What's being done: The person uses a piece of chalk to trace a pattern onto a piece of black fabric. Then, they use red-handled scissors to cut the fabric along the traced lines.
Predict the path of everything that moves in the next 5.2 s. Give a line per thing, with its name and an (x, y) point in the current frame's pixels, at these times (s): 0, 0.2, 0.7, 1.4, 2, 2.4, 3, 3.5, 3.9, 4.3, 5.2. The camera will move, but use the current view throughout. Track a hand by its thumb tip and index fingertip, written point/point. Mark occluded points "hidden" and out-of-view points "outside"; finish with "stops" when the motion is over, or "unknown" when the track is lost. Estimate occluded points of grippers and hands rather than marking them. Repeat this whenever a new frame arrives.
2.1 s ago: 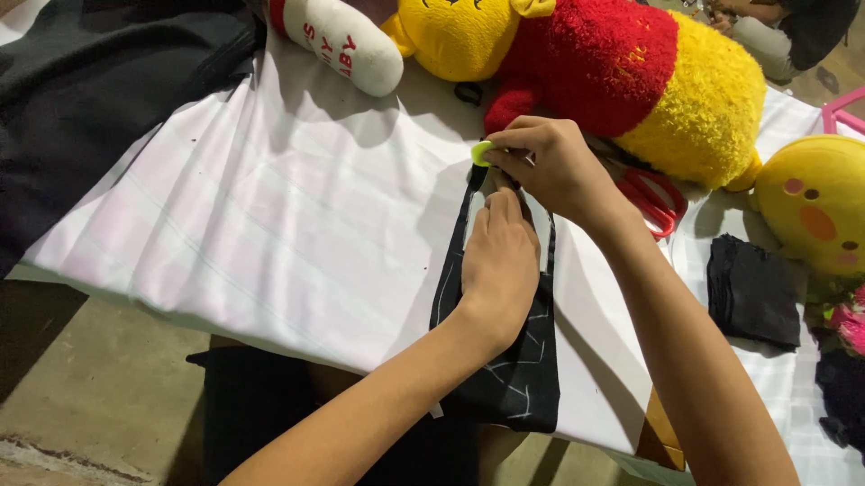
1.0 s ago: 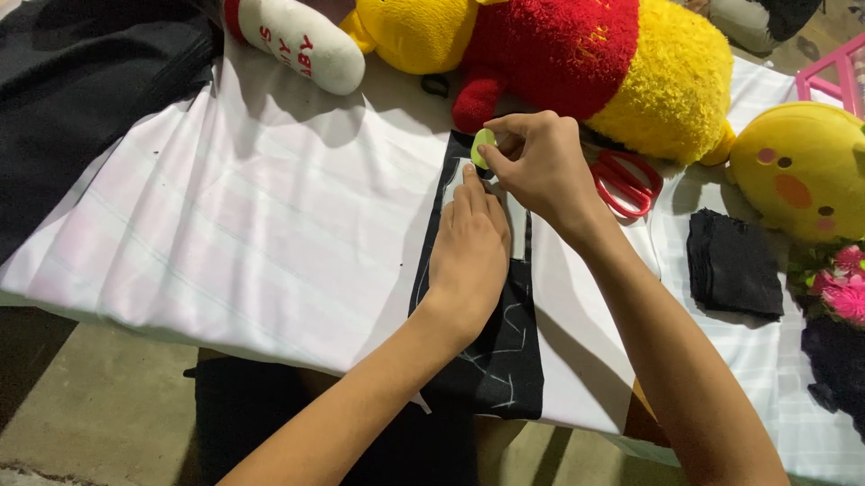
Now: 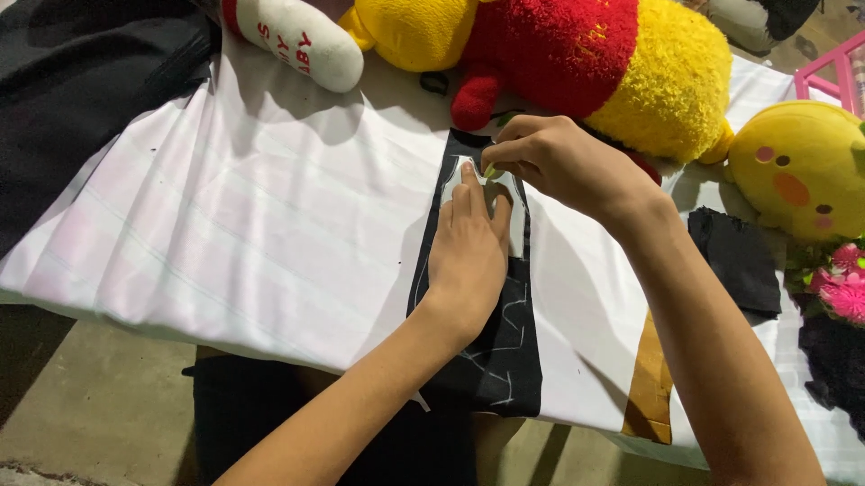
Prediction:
yellow-green tailor's chalk: (489, 171) (490, 169) (492, 164) (494, 153) (548, 154) (547, 180) (537, 162) (464, 199) (360, 160) stops
white pattern template: (516, 223) (516, 222) (516, 221) (516, 222) (516, 221) (504, 236) (402, 229) (403, 206) (404, 215) (342, 163) (342, 163)
chalk-marked black fabric: (495, 327) (495, 327) (495, 327) (495, 327) (495, 327) (495, 327) (495, 327) (495, 327) (458, 277) (466, 278) (492, 261)
left hand: (485, 233)/(495, 198) (488, 231)/(491, 206) (488, 221)/(486, 205) (483, 218)/(492, 189) (486, 220)/(493, 177) (494, 201)/(487, 194) (417, 229)/(440, 161) (425, 144)/(414, 140) (464, 169)/(460, 150) (446, 216)/(468, 147) (475, 184)/(500, 174)
right hand: (508, 165)/(475, 151) (510, 165)/(479, 151) (505, 162)/(478, 151) (507, 153)/(485, 137) (555, 161)/(547, 132) (539, 201)/(517, 188) (534, 197)/(521, 184) (489, 232)/(478, 196) (459, 211)/(479, 171) (493, 202)/(501, 200) (540, 162)/(548, 156)

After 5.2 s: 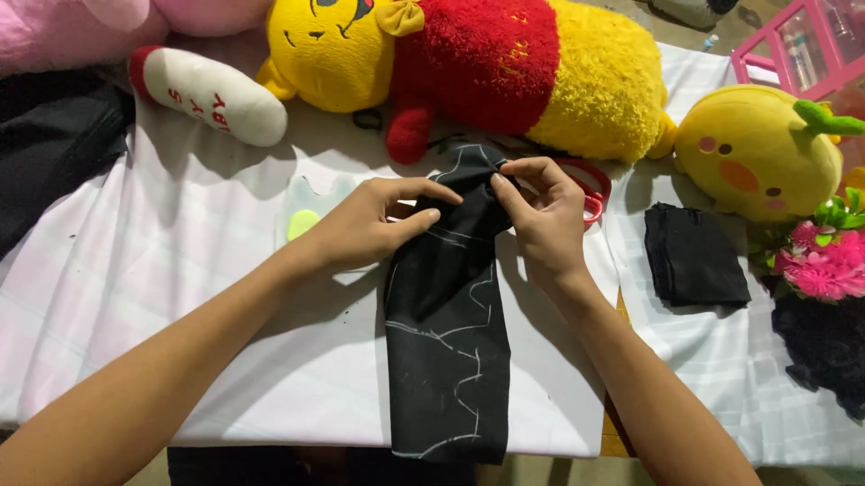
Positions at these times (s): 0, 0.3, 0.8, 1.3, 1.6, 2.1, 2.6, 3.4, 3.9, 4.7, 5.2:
chalk-marked black fabric: (449, 304) (440, 295) (449, 294) (447, 286) (454, 284) (452, 294) (407, 298) (405, 284) stops
red-handled scissors: (588, 185) (588, 185) (588, 185) (528, 189) (518, 188) (513, 202) (529, 227) (533, 264) (527, 267) (524, 268) (522, 272)
left hand: (431, 213)/(456, 198) (414, 212)/(428, 193) (438, 221)/(459, 218) (440, 212)/(456, 182) (453, 220)/(455, 198) (452, 203)/(446, 168) (437, 213)/(431, 174) (432, 224)/(429, 179) (435, 244)/(441, 194) stops
right hand: (497, 179)/(504, 171) (494, 182)/(499, 169) (513, 168)/(517, 152) (543, 200)/(547, 178) (517, 205)/(537, 193) (500, 222)/(513, 212) (534, 221)/(513, 262) (521, 287)/(542, 305) (521, 295)/(546, 306) (515, 292)/(548, 308) (511, 303)/(540, 315)

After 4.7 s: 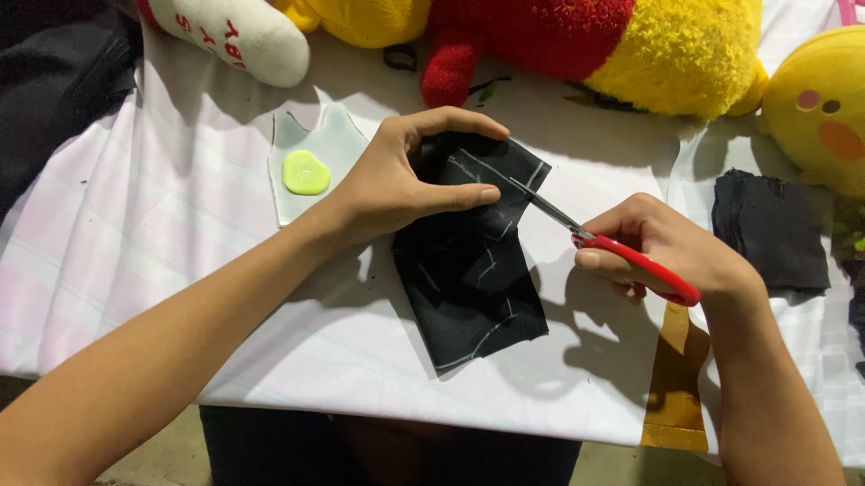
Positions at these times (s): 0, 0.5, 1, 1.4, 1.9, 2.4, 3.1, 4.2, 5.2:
red-handled scissors: (592, 239) (589, 243) (588, 246) (586, 244) (579, 246) (577, 248) stops
left hand: (490, 204)/(505, 143) (491, 210)/(505, 145) (488, 212)/(506, 149) (489, 215)/(506, 151) (492, 220)/(509, 158) (492, 221)/(511, 155) (494, 228)/(515, 163) (497, 217)/(523, 161) (503, 243)/(533, 169)
right hand: (579, 266)/(616, 287) (574, 278)/(604, 294) (572, 274)/(620, 296) (573, 275)/(614, 290) (564, 279)/(604, 298) (559, 275)/(614, 298) (553, 276)/(591, 296) (556, 269)/(595, 295) (554, 278)/(599, 299)

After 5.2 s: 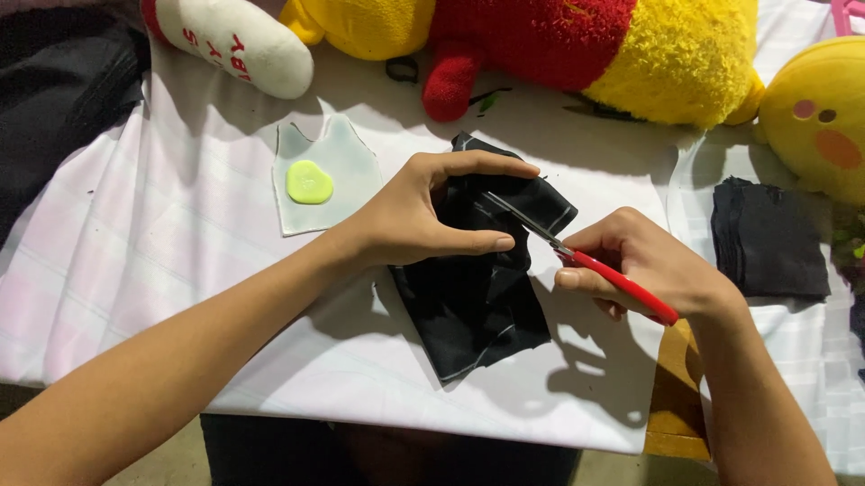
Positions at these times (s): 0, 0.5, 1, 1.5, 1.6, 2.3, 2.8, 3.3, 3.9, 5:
left hand: (503, 252)/(532, 179) (501, 252)/(534, 178) (502, 257)/(534, 182) (506, 246)/(535, 174) (499, 225)/(526, 160) (501, 238)/(526, 173) (502, 238)/(527, 169) (508, 235)/(524, 159) (509, 237)/(527, 156) (494, 253)/(526, 198)

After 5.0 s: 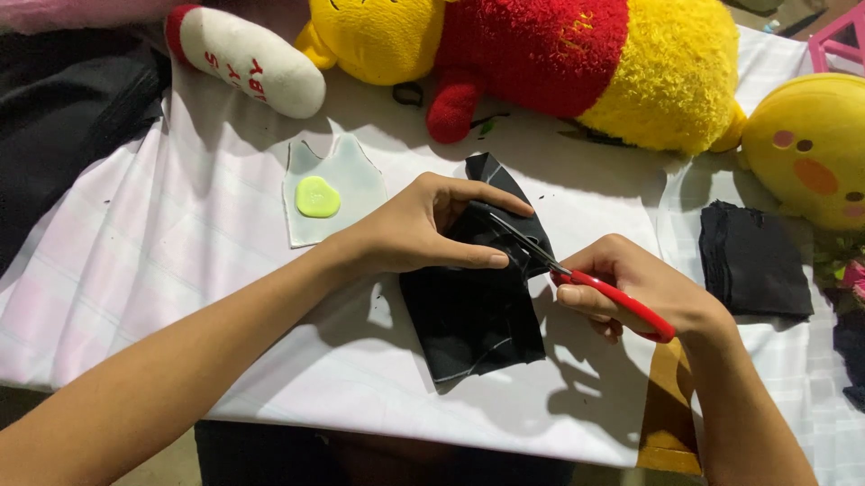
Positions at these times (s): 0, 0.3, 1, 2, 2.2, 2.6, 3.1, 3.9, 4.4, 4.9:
red-handled scissors: (569, 275) (569, 275) (570, 265) (573, 257) (574, 257) (577, 258) (572, 264) (569, 281) stops
left hand: (497, 270)/(527, 219) (497, 268)/(527, 218) (496, 268)/(531, 201) (478, 182)/(510, 148) (490, 198)/(501, 141) (497, 200)/(512, 134) (501, 206)/(518, 141) (495, 243)/(534, 184) (491, 268)/(542, 207) (499, 257)/(544, 202)
right hand: (556, 302)/(598, 321) (554, 298)/(598, 322) (552, 281)/(600, 318) (555, 271)/(588, 306) (555, 268)/(587, 306) (555, 270)/(588, 306) (551, 279)/(587, 311) (552, 304)/(594, 328) (562, 309)/(599, 330) (562, 304)/(592, 328)

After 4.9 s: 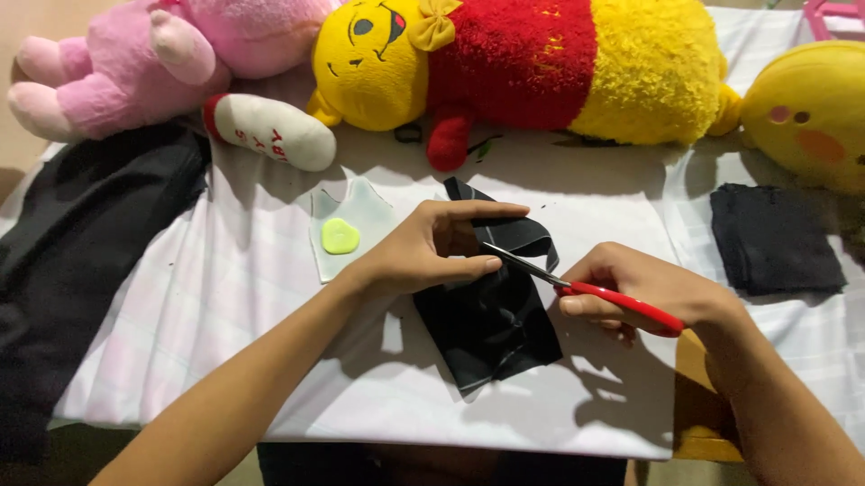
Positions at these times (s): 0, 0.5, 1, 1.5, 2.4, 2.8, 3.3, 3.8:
red-handled scissors: (573, 288) (566, 290) (551, 276) (546, 273) (542, 271) stops
left hand: (489, 272)/(525, 217) (490, 286)/(523, 219) (495, 261)/(512, 185) (485, 246)/(494, 172) (493, 248)/(491, 163) (492, 243)/(491, 164) (479, 218)/(488, 187) (484, 226)/(483, 188)
right hand: (561, 310)/(599, 331) (554, 315)/(590, 337) (535, 294)/(582, 320) (528, 287)/(563, 321) (525, 288)/(554, 322) (522, 283)/(554, 318) (524, 278)/(561, 317) (525, 276)/(555, 317)

